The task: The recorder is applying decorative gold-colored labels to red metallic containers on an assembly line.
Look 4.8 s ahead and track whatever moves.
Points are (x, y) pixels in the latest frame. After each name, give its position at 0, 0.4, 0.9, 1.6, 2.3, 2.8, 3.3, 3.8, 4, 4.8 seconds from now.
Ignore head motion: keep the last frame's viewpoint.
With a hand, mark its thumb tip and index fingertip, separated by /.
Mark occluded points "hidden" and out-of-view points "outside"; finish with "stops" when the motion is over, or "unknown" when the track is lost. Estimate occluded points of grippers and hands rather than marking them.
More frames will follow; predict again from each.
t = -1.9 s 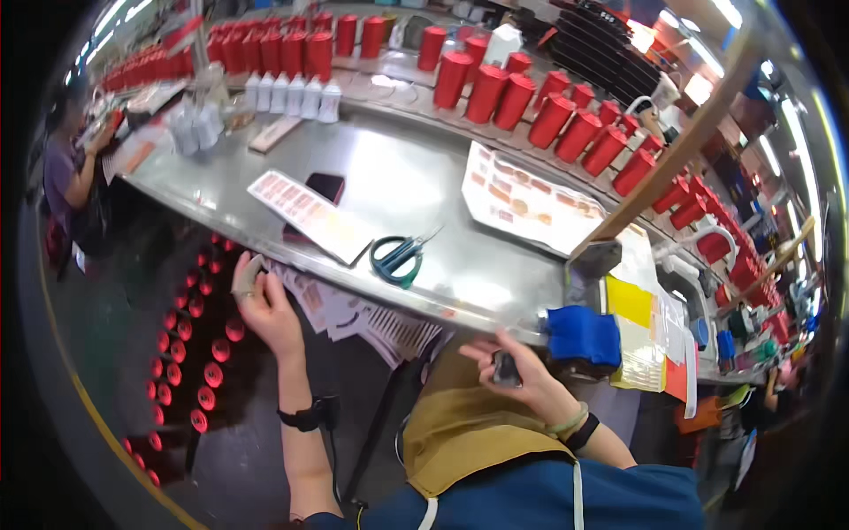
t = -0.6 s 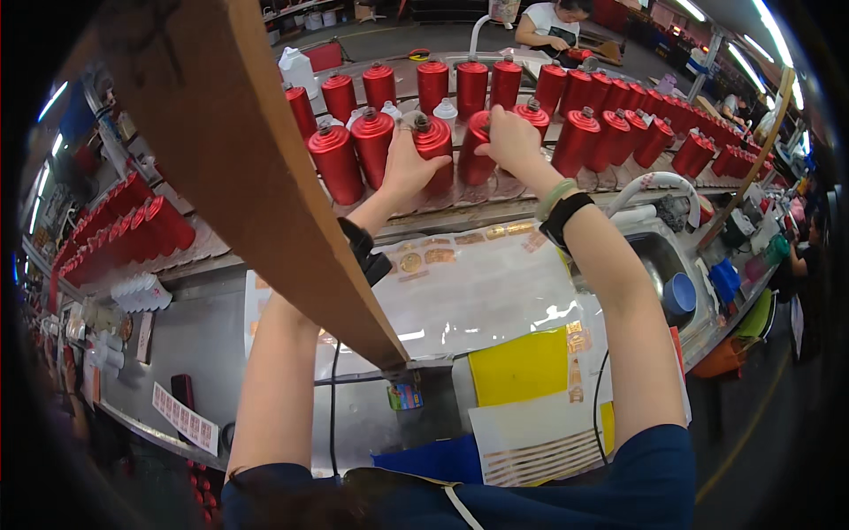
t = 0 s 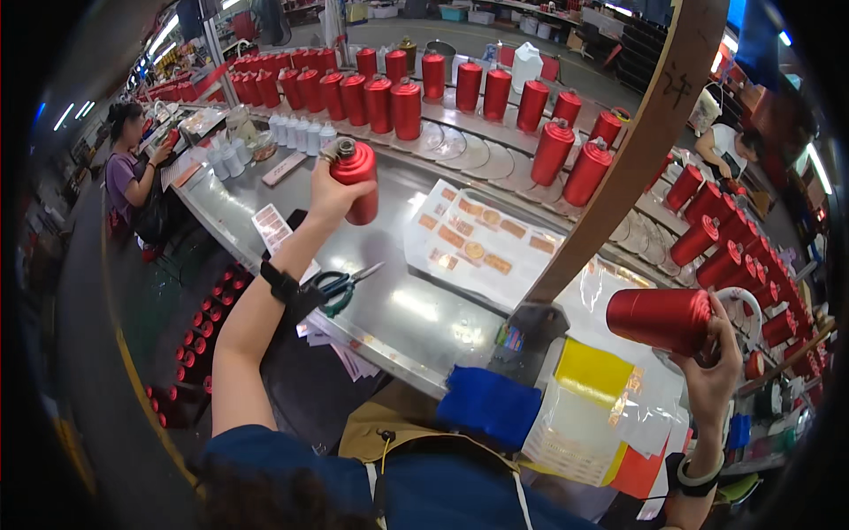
red metallic bottle: (356, 183) (346, 203) stops
red metallic bottle: (659, 319) (629, 390) (568, 421) (543, 391) (510, 388) (523, 372) stops
dark flat scraper: (710, 352) (694, 446) (635, 469) (621, 417) (551, 391) (582, 375) hidden hidden hidden hidden
gold Chinese-character decal: (635, 379) (635, 379) (635, 379) (635, 379) (635, 379) (635, 379) (635, 379) (639, 388) (652, 389) (672, 346)
left hand: (378, 185)/(357, 146) (357, 194)/(339, 163) (360, 191)/(340, 158) (362, 193)/(326, 160) (519, 364)/(521, 361) (534, 376)/(524, 335) (530, 384)/(521, 329) stops
right hand: (680, 356)/(707, 332) (642, 444)/(687, 423) (583, 466)/(622, 449) (566, 430)/(604, 399) (529, 382)/(549, 354) (565, 362)/(570, 345) (646, 367)/(652, 367) (639, 379)/(658, 361) (647, 379)/(656, 362) (679, 344)/(684, 342)

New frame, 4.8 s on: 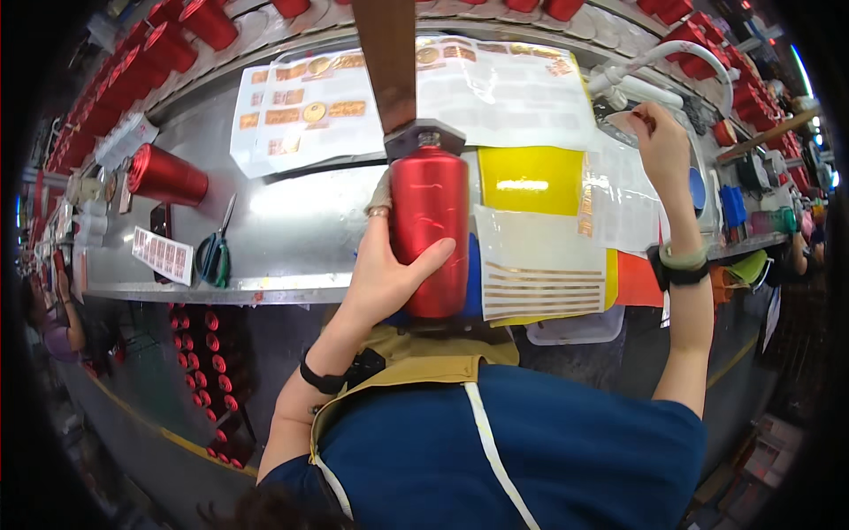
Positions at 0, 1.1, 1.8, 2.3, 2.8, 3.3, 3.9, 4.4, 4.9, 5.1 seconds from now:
dark flat scraper: hidden (484, 172) (485, 172) (485, 172) (485, 172) (499, 227) stops
gold Chinese-character decal: (624, 125) (425, 206) (423, 205) (426, 206) stops
left hand: (450, 243)/(402, 175) (446, 239)/(405, 179) (451, 241)/(404, 181) (431, 227)/(402, 178) (441, 235)/(404, 182) (422, 225)/(397, 179) (411, 219)/(397, 179) (421, 234)/(395, 185) stops
right hand: (631, 119)/(636, 115) (436, 179)/(431, 160) (433, 178)/(430, 160) (435, 176)/(432, 159) (433, 177)/(430, 158) (463, 194)/(469, 168) (456, 214)/(465, 176) (443, 226)/(464, 177) (453, 239)/(464, 176) (456, 215)/(464, 177)

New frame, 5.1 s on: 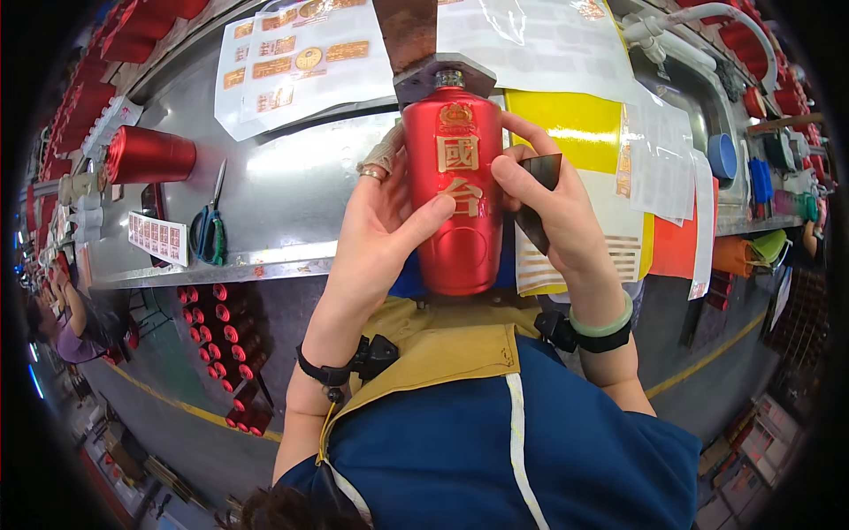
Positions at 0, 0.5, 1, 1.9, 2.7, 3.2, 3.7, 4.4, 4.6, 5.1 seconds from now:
dark flat scraper: (537, 192) (533, 177) (533, 172) (534, 147) (525, 144) (522, 54) (519, 92) (518, 146) (518, 162) (516, 199)
left hand: (452, 196)/(411, 127) (441, 147)/(410, 108) unknown
right hand: (489, 172)/(493, 124) (470, 156)/(493, 113) (467, 152)/(492, 112) (463, 146)/(479, 106) (504, 105)/(497, 76) (534, 65)/(507, 23) (522, 105)/(511, 91) (462, 247)/(439, 239) (470, 118)/(452, 88) (512, 204)/(508, 182)

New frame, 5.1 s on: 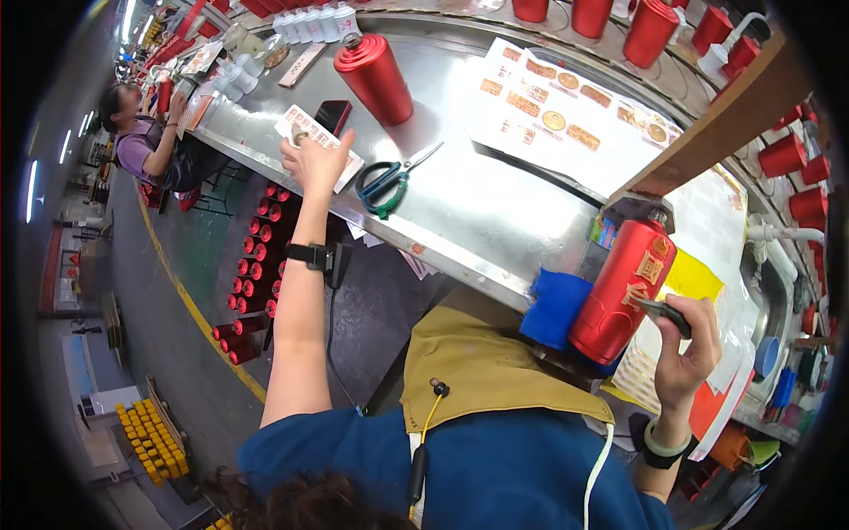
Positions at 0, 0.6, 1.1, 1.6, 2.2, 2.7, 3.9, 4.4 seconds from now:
dark flat scraper: (661, 313) (647, 324) (645, 331) (635, 330) (634, 327) (658, 327) (661, 288) (676, 293)
red-cased smartphone: (330, 122) (324, 135) (324, 121) (368, 103) (379, 105) stops
narrow white sheet of red labels: (316, 144) (282, 141) (286, 154) stops
left hand: (348, 137)/(300, 139) (310, 157)/(283, 132) (342, 132)/(312, 128) (400, 98)/(341, 97) (397, 116)/(340, 105) (381, 134)/(335, 118) (628, 336)/(628, 248) (629, 333)/(658, 261)
right hand: (654, 315)/(665, 300) (641, 325)/(654, 311) (637, 332)/(651, 318) (627, 331)/(643, 317) (626, 329)/(642, 316) (655, 327)/(667, 312) (669, 278)/(683, 268) (684, 291)/(693, 276)

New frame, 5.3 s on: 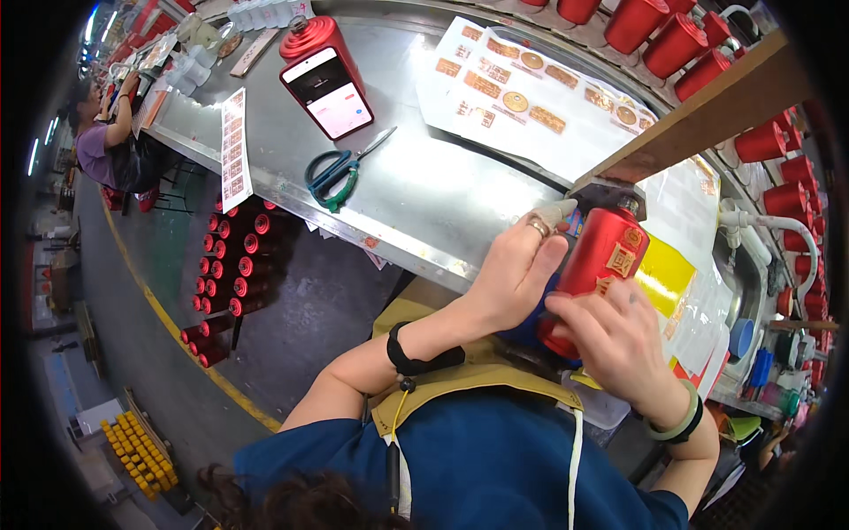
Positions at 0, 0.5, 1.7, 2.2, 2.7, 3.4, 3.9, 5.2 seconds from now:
dark flat scraper: (607, 293) (577, 302) (704, 256) (670, 168) (692, 195) hidden hidden hidden
gold band decal with round medallion: (626, 115) (626, 115) (626, 115) (626, 115) (626, 115) (593, 93) (572, 124) (583, 125)
left hand: (562, 242)/(566, 207) (554, 242)/(565, 226) (545, 260)/(564, 235) (540, 250)/(554, 240) (543, 246)/(555, 249) (548, 254)/(555, 244) (553, 254)/(562, 241) (534, 203)/(541, 197)
right hand: (581, 312)/(572, 293) (591, 314)/(591, 293) (704, 242)/(709, 235) (672, 173)/(674, 160) (692, 198)/(694, 187) (629, 141)/(626, 137) (574, 120)/(573, 105) (578, 132)/(580, 126)

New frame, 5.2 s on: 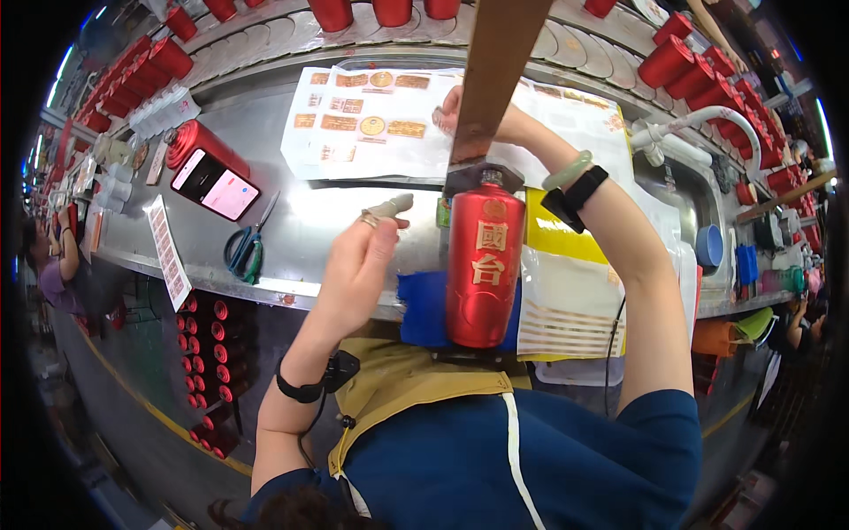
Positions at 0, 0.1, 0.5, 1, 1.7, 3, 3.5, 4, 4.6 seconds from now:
dark flat scraper: hidden hidden (606, 145) (583, 268) (550, 301) (545, 298) stops
gold band decal with round medallion: (442, 119) (454, 124) (570, 182) (546, 329) (477, 314) stops
left hand: (383, 220)/(407, 207) (377, 213)/(403, 198) (500, 220)/(490, 144) (486, 268)/(487, 209) (406, 268)/(432, 253) (444, 294)/(436, 258) (444, 292)/(435, 267) stops
right hand: (441, 128)/(444, 121) (464, 112)/(466, 106) (552, 149)/(557, 129) (543, 290)/(546, 274) (511, 307)/(518, 302) (515, 296)/(517, 298) stops

